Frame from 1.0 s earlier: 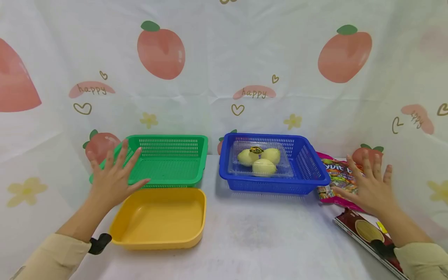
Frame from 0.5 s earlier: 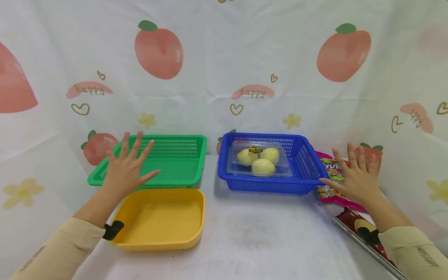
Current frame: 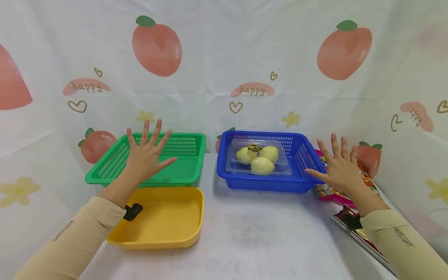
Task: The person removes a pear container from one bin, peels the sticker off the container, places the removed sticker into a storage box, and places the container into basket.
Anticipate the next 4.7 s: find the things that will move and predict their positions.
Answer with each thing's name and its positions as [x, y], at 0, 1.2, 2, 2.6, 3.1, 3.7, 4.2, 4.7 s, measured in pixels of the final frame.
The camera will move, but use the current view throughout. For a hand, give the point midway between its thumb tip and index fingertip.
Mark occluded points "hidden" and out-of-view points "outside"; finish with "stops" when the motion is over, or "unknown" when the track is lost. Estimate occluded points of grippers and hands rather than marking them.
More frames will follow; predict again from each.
left hand: [170, 145] [213, 134] [226, 137] [227, 146] [224, 149] stops
right hand: [314, 155] [292, 132] [286, 127] [285, 130] [279, 140] [277, 151] stops

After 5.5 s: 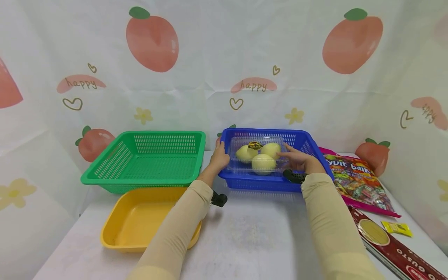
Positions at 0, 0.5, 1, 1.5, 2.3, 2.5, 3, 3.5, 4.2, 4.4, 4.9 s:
clear plastic pear container: [260, 156] [260, 154] [259, 154] [260, 153] [263, 151] [264, 150] [268, 149] [272, 149] [271, 150] [269, 152] [266, 157]
black and yellow sticker: [255, 145] [255, 143] [256, 143] [257, 143] [260, 140] [262, 137] [266, 136] [269, 135] [267, 136] [266, 138] [263, 142]
left hand: [222, 147] [222, 147] [221, 148] [222, 148] [221, 148] [221, 148] [222, 147] [224, 140] [239, 134] [239, 137] [236, 144]
right hand: [280, 148] [280, 144] [282, 142] [283, 141] [287, 137] [289, 136] [294, 134] [299, 135] [299, 136] [299, 138] [298, 142]

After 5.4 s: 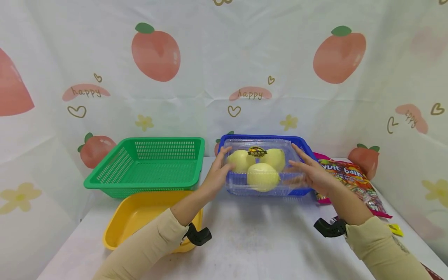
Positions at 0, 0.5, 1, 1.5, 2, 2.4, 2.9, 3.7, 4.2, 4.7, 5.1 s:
clear plastic pear container: [261, 166] [260, 173] [261, 180] [260, 188] [261, 196] [261, 203] [261, 214] [262, 222] stops
black and yellow sticker: [257, 152] [256, 159] [255, 166] [254, 173] [254, 182] [255, 188] [255, 198] [254, 207] [253, 209] stops
left hand: [232, 155] [229, 163] [227, 172] [224, 180] [224, 190] [224, 197] [226, 208] [227, 218] stops
right hand: [292, 152] [292, 160] [294, 168] [294, 175] [294, 184] [296, 190] [297, 201] [293, 209] [290, 213] stops

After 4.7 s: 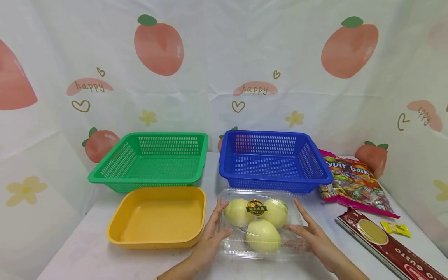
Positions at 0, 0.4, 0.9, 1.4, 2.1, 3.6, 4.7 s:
right hand: [294, 213] [293, 214] [293, 213] [292, 213] [294, 213] [271, 199] [247, 198]

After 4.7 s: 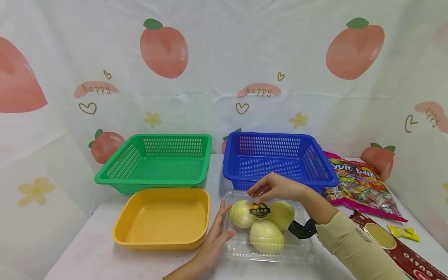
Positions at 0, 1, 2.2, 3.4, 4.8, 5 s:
right hand: [251, 199] [253, 206] [255, 209] [259, 208] [263, 206] [263, 206]

